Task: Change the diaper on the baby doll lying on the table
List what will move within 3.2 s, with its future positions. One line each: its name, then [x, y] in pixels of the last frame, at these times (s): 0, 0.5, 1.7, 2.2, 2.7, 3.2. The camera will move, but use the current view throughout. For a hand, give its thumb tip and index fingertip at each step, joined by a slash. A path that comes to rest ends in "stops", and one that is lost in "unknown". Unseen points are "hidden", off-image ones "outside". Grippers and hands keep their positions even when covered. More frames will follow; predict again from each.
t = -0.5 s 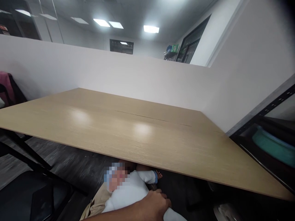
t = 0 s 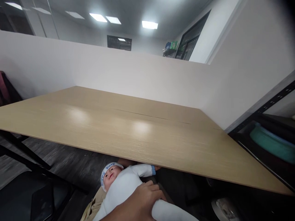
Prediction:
baby doll in white outfit and blue hat: hidden [126, 196] [127, 194] [148, 151] [147, 144] [147, 119]

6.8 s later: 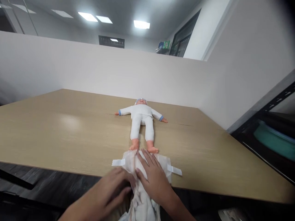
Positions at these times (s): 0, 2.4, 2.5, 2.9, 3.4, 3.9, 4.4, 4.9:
white diaper with orange print: [144, 190] [140, 132] [142, 133] [140, 133] [140, 133] [143, 125] [142, 117] [142, 125]
left hand: [127, 187]/[135, 184] [148, 129]/[153, 120] [141, 133]/[147, 123] [126, 135]/[133, 132] [133, 145]/[135, 133] [135, 121]/[134, 122] [139, 106]/[139, 109] [134, 113]/[134, 113]

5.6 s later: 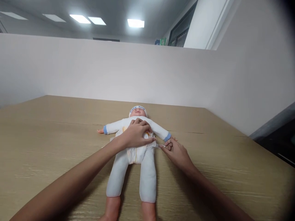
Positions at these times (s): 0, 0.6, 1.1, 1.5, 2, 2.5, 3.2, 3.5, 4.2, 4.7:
left hand: [156, 139]/[152, 134] [153, 145]/[154, 123] [115, 136]/[116, 130] [112, 143]/[105, 144] [125, 124]/[120, 132] [127, 126]/[125, 131] [131, 167]/[128, 165] [135, 157]/[127, 151] [132, 157]/[126, 159] [130, 154]/[121, 147]
right hand: [160, 145]/[166, 147] [146, 128]/[148, 133] [147, 138]/[144, 129] [124, 131]/[124, 131] [122, 133]/[121, 127] [131, 125]/[128, 121] [143, 164]/[143, 165] [139, 159]/[145, 165] [138, 168]/[139, 159] [143, 156]/[150, 151]

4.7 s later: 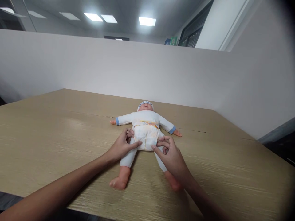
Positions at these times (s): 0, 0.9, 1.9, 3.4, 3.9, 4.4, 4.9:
baby doll in white outfit and blue hat: [146, 125] [146, 125] [146, 125] [146, 127] [150, 132] outside outside
white diaper with orange print: [147, 136] [146, 137] [146, 137] [147, 139] [151, 145] [155, 202] outside
left hand: [142, 142]/[134, 135] [141, 137]/[141, 138] [138, 132]/[139, 139] [130, 122]/[130, 115] [130, 125]/[127, 121] unknown
right hand: [153, 144]/[159, 142] [153, 142]/[153, 145] [153, 142]/[154, 146] [163, 126]/[166, 121] [165, 128]/[165, 126] outside outside

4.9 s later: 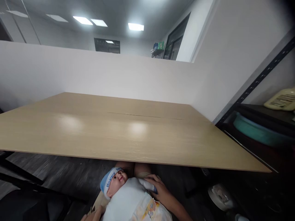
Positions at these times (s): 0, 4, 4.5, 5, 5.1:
baby doll in white outfit and blue hat: [131, 206] [124, 201] [112, 207] [134, 197] [140, 178]
white diaper with orange print: [151, 212] [147, 166] [147, 166] hidden hidden
right hand: [148, 189]/[143, 181] [144, 192]/[138, 173] [122, 188]/[118, 176] [154, 170]/[148, 158] [159, 154]/[156, 148]

